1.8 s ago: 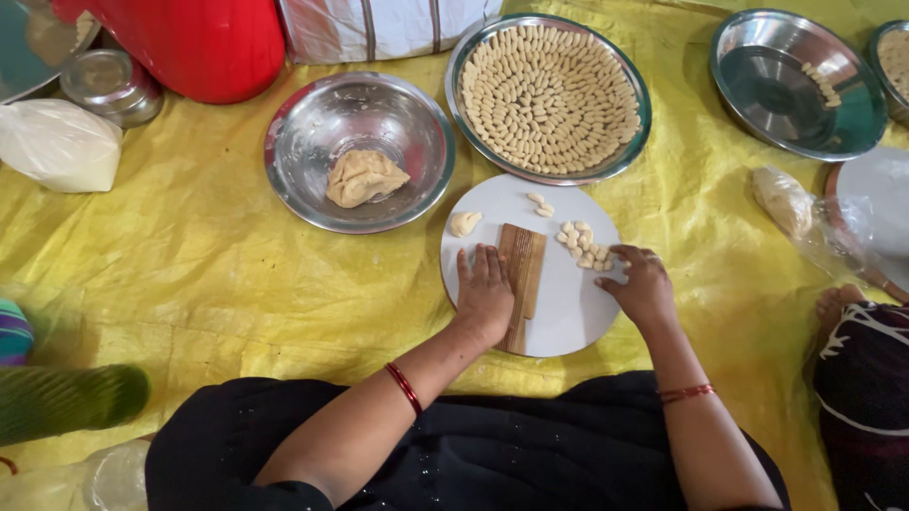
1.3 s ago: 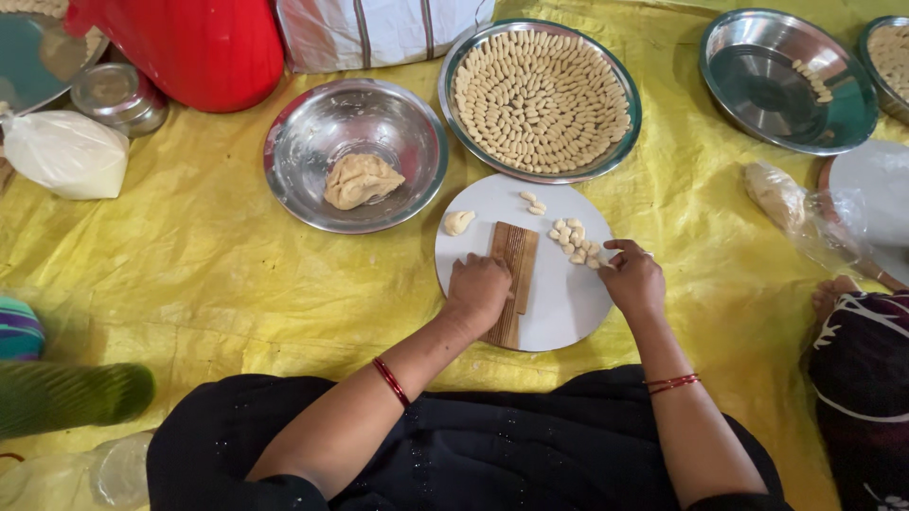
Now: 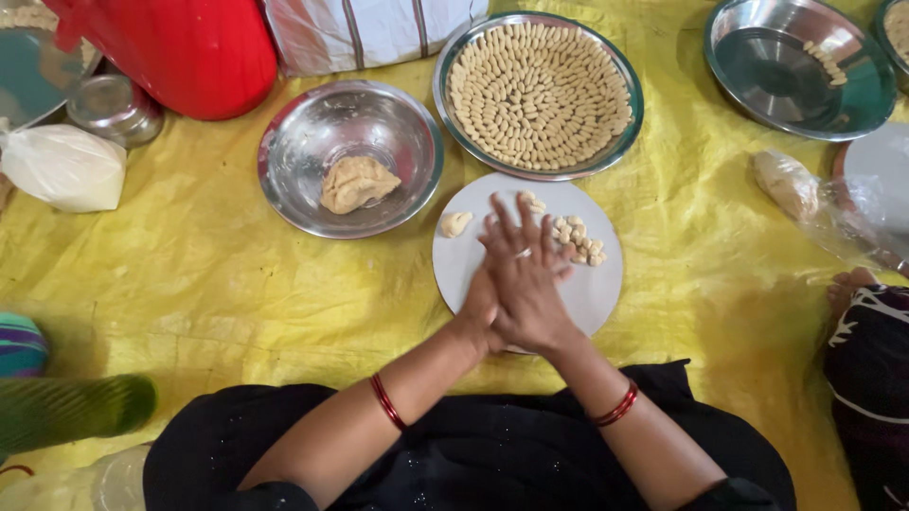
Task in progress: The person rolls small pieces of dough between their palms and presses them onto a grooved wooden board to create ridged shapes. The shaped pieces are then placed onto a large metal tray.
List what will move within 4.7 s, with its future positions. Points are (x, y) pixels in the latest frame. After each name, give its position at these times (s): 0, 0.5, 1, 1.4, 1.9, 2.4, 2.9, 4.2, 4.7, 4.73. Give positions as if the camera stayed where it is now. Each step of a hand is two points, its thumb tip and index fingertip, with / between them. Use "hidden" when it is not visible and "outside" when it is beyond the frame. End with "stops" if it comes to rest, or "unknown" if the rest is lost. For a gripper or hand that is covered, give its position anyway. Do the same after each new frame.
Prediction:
grooved wooden board: (506, 286) (506, 286) (506, 286) (506, 286) (507, 287) (504, 285) (510, 281) (515, 268) stops
small dough piece: hidden hidden (492, 297) (510, 256) (510, 269) (509, 263) (519, 238) (528, 199) stops
left hand: (483, 241)/(525, 218) (492, 240)/(517, 295) (460, 222)/(532, 228) (497, 231)/(505, 228) (493, 284)/(493, 249) (495, 287)/(498, 261) (488, 294)/(492, 261) (499, 307)/(488, 259) (535, 242)/(529, 238) (536, 238)/(533, 236)
right hand: (465, 306)/(474, 214) (460, 332)/(459, 242) (503, 266)/(500, 239) (507, 266)/(506, 259) (509, 272)/(516, 258) (506, 263)/(519, 238) (517, 233)/(532, 207) (590, 262)/(608, 253) (573, 260)/(584, 254) (571, 260)/(581, 254)

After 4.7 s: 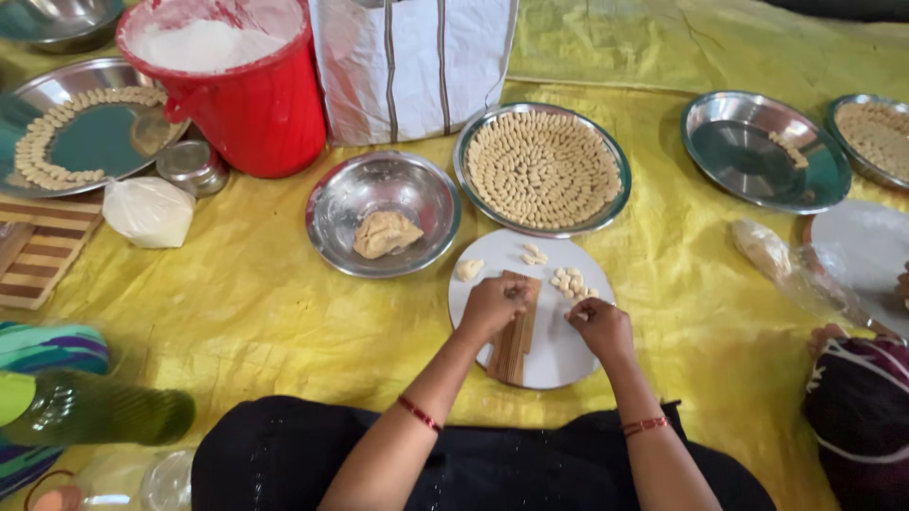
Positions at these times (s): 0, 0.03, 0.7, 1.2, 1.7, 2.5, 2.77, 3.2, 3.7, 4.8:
small dough piece: (582, 315) (581, 315) hidden hidden hidden (494, 318) (546, 287) (514, 314) (516, 301) hidden
left hand: (530, 295)/(527, 292) (531, 291)/(529, 290) (504, 270)/(536, 257) (505, 281)/(560, 276) (495, 289)/(547, 316) (470, 255)/(512, 253) (502, 313)/(497, 300) (495, 331)/(485, 287) (491, 329)/(487, 288) (506, 341)/(489, 291)
right hand: (567, 314)/(576, 309) (564, 313)/(574, 309) (481, 320)/(489, 259) (473, 347)/(469, 272) (475, 351)/(467, 284) (497, 317)/(499, 309) (543, 288)/(541, 282) (510, 316)/(519, 306) (511, 302)/(526, 277) (566, 292)/(579, 285)

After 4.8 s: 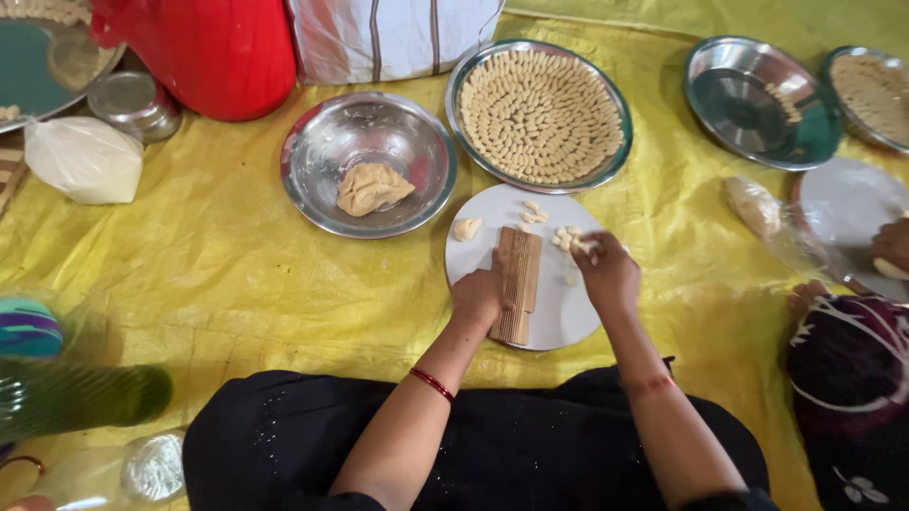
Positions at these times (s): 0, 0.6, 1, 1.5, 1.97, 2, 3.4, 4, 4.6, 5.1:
grooved wooden board: (516, 285) (506, 275) (531, 305) stops
left hand: (509, 300)/(491, 249) (509, 255)/(497, 251) (490, 237)/(494, 232) (438, 234)/(436, 219) (428, 244)/(425, 231) (429, 243)/(426, 231) (533, 416)/(510, 402) (534, 266)/(532, 282) (508, 209)/(566, 212) (530, 208)/(574, 211)
right hand: (575, 251)/(588, 243) (806, 464)/(815, 457) (834, 324)/(839, 328) outside outside outside outside (543, 330)/(549, 326) (497, 263)/(512, 229) (488, 262)/(499, 193)

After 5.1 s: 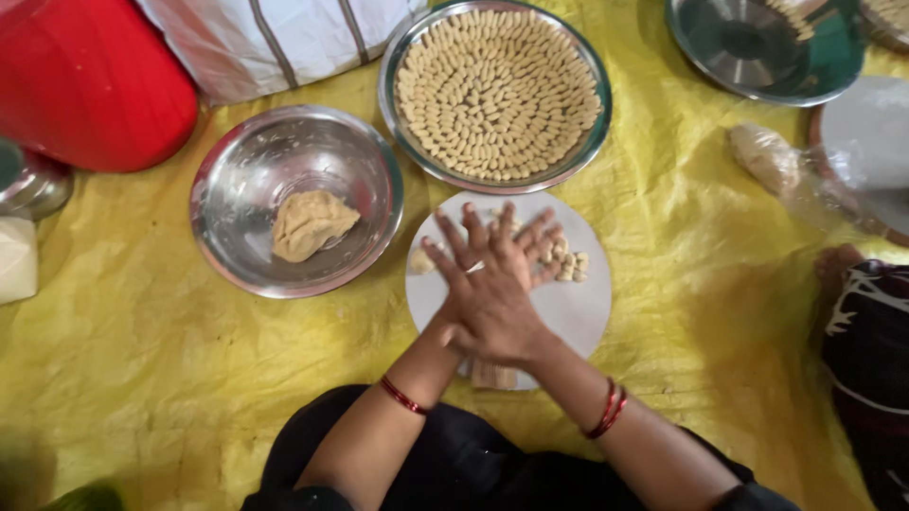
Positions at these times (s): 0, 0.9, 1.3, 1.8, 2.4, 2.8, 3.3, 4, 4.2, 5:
grooved wooden board: (493, 372) (493, 372) (493, 372) (490, 332) (492, 337) (495, 340) (507, 330) stops
small dough piece: hidden (502, 305) (479, 285) (513, 287) (497, 302) (502, 285) (513, 272) (600, 131) (597, 134) hidden
left hand: (491, 222)/(549, 210) (473, 238)/(532, 248) (434, 215)/(491, 195) (468, 278)/(463, 265) (483, 284)/(475, 269) (483, 280)/(474, 266) (484, 262)/(461, 240) (481, 222)/(458, 211) stops
right hand: (447, 311)/(442, 222) (491, 283)/(462, 226) (481, 296)/(484, 276) (514, 294)/(519, 279) (498, 310)/(507, 282) (502, 273)/(528, 237) (518, 277)/(524, 261) (603, 130)/(605, 123) (599, 132)/(603, 124) (510, 217)/(514, 208)

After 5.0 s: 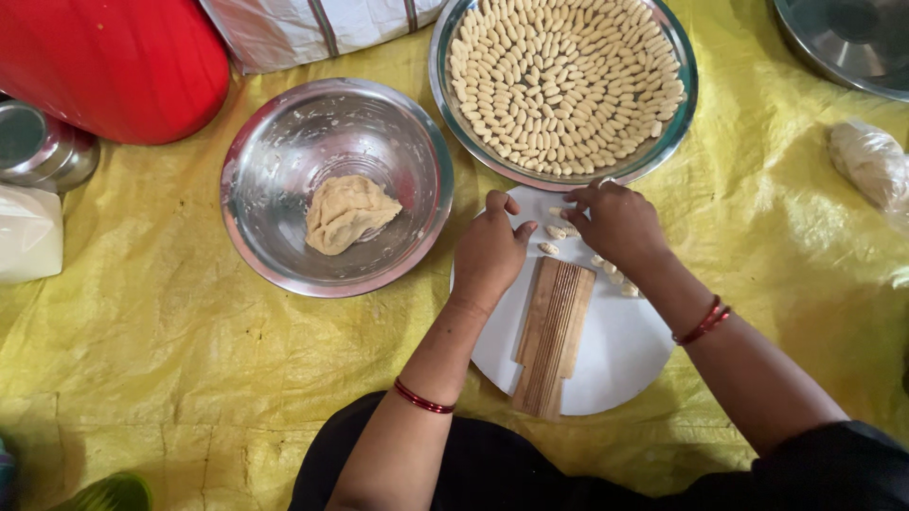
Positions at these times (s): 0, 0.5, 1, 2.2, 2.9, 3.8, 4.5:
ridged dough piece: (560, 212) (618, 169) (669, 131) hidden hidden hidden hidden
ridged dough piece: (570, 228) (570, 228) (570, 228) (570, 228) (570, 228) (570, 228) (619, 182)
ridged dough piece: (571, 231) (571, 231) (571, 231) (571, 231) (571, 231) (571, 231) (632, 179)
right hand: (565, 215)/(570, 204) (646, 153)/(646, 147) (652, 149)/(669, 134) (680, 120)/(679, 113) (651, 134)/(662, 126) (604, 197)/(606, 186) (631, 186)/(628, 178)

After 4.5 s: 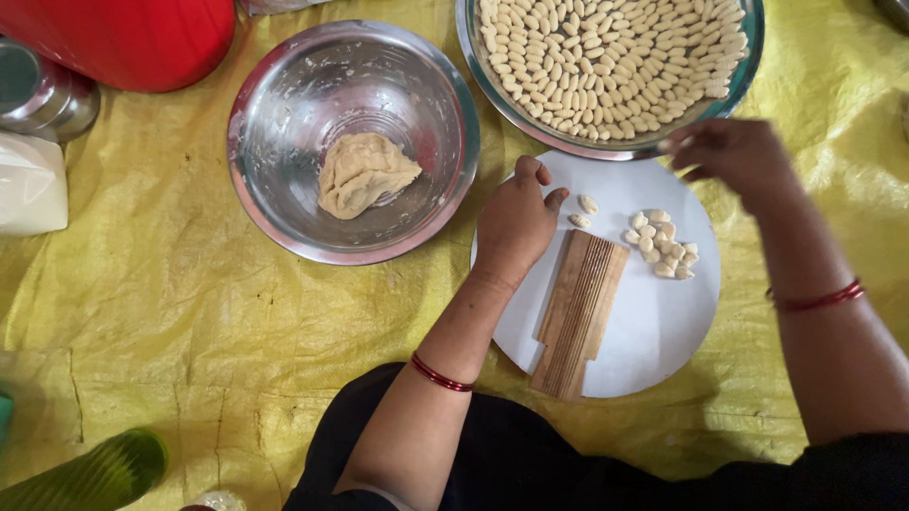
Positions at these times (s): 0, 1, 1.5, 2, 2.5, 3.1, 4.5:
small dough piece: (588, 203) (588, 203) (588, 203) (588, 203) (588, 203) (588, 203) (694, 113)
ridged dough piece: (668, 146) (708, 104) hidden hidden hidden hidden hidden
ridged dough piece: (683, 143) (735, 93) (734, 91) (728, 96) (707, 105) (703, 114) hidden
right hand: (680, 152)/(678, 142) (718, 107)/(726, 96) (717, 104)/(729, 96) (738, 89)/(744, 81) (719, 106)/(729, 95) (717, 109)/(727, 104) (716, 118)/(709, 111)

